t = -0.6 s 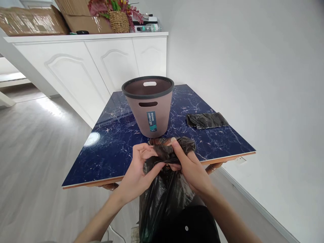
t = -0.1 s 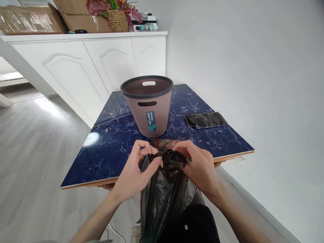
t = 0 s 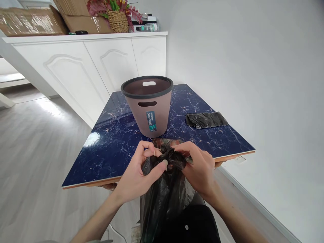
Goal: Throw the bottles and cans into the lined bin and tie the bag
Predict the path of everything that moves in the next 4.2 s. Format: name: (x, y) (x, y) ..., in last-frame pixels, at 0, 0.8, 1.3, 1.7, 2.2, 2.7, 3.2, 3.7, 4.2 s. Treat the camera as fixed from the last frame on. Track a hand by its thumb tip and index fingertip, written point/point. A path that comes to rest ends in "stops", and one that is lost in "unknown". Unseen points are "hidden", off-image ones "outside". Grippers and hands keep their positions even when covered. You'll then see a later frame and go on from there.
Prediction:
filled black trash bag: (167, 184) (168, 177) (167, 176) (164, 177) (185, 169) (193, 94) (189, 99) (190, 103) (193, 101)
black bin liner: (206, 120) (206, 120) (206, 120) (206, 120) (206, 120) (206, 120) (206, 120) (206, 120) (191, 108)
left hand: (165, 158)/(154, 155) (157, 129)/(162, 136) (141, 136)/(142, 140) (147, 133)/(149, 138) (145, 135)/(146, 142) (144, 135)/(142, 142) stops
right hand: (176, 152)/(173, 153) (188, 153)/(176, 156) (192, 168)/(195, 177) (168, 162)/(163, 156) (205, 143)/(204, 146) (206, 81)/(205, 82) (196, 90)/(197, 90) (196, 102)/(207, 92) (198, 131)/(203, 124)

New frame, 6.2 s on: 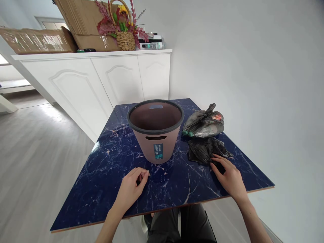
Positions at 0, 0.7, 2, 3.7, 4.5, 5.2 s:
black bin liner: (208, 151) (181, 178) (210, 207) (194, 232) outside outside
left hand: (150, 173)/(149, 178) (149, 173)/(149, 178) (151, 177)/(149, 184) (145, 190)/(148, 180) (156, 191)/(146, 199) (176, 184)/(172, 171)
right hand: (212, 163)/(210, 160) (191, 188)/(188, 184) (229, 188)/(222, 178) (190, 226)/(186, 217) (234, 200)/(229, 213) (277, 219)/(271, 227)

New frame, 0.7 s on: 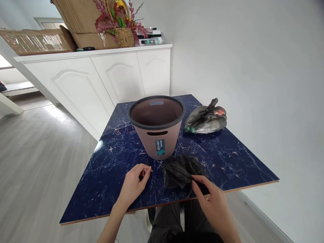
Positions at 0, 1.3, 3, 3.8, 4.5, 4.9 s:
black bin liner: (183, 172) (192, 185) (178, 210) (195, 219) (227, 214) (214, 224)
left hand: (152, 168)/(151, 174) (154, 171)/(152, 179) (147, 183)/(150, 175) (158, 184)/(149, 193) (178, 178)/(174, 166) unknown
right hand: (193, 183)/(190, 179) (232, 182)/(225, 173) (192, 218)/(189, 210) (237, 193)/(231, 206) (281, 210)/(275, 219) (283, 215)/(267, 200)

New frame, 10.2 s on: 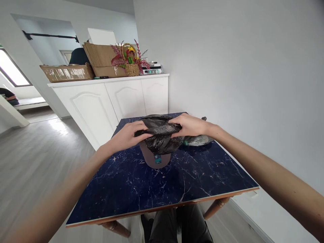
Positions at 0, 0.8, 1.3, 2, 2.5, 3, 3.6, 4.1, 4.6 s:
black bin liner: (159, 134) (153, 126) (156, 133) (157, 144) (154, 142) (154, 140) (156, 139) (185, 151) (234, 144)
mauve plastic waste bin: (156, 147) (156, 147) (156, 147) (156, 147) (156, 147) (156, 147) (158, 146) (185, 157) (225, 152)
left hand: (153, 135)/(151, 135) (149, 120)/(145, 121) (148, 152)/(146, 150) (151, 126)/(156, 123) (160, 140)/(160, 139) (160, 133)/(162, 128) (154, 154)/(139, 122) (154, 178)/(147, 144) (151, 166)/(149, 153)
right hand: (170, 137)/(171, 134) (164, 126)/(164, 122) (182, 141)/(175, 140) (169, 138)/(163, 125) (166, 141)/(164, 122) (167, 144)/(165, 125) (164, 143)/(163, 137) (186, 161)/(188, 157) (236, 150)/(238, 144)

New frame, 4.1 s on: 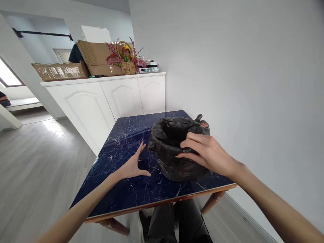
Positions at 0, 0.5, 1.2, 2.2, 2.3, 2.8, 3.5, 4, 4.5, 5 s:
filled black trash bag: (202, 125) (202, 125) (202, 125) (202, 125) (202, 125) (202, 125) (202, 125) (183, 132) (179, 133) (174, 134)
black bin liner: (180, 147) (227, 139) (231, 138) stops
mauve plastic waste bin: (180, 153) (218, 147) (223, 146) stops
left hand: (151, 174)/(143, 141) (148, 163)/(146, 151) (147, 152)/(146, 148) (150, 155)/(150, 158) (151, 156)/(151, 159) (156, 162)/(156, 163) stops
right hand: (179, 155)/(182, 152) (228, 144)/(229, 139) (172, 160)/(171, 160) (163, 145)/(164, 150) (163, 145)/(165, 151) (163, 146)/(164, 151) (167, 142)/(168, 146) (177, 139)/(179, 133) (173, 142)/(173, 136) (170, 144)/(169, 140)

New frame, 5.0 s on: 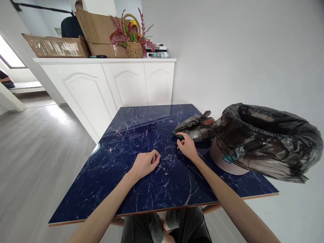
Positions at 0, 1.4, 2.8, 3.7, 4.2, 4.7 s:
filled black trash bag: (195, 128) (176, 134) (161, 147) (162, 145) (164, 142) (165, 141)
left hand: (159, 157)/(158, 159) (155, 152)/(155, 155) (153, 150)/(154, 142) (151, 150)/(152, 140) (145, 146)/(146, 138) (139, 145)/(140, 145)
right hand: (177, 140)/(176, 135) (175, 140)/(174, 135) (168, 145)/(167, 142) (175, 138)/(175, 139) (188, 132)/(186, 136) (191, 133)/(187, 136)

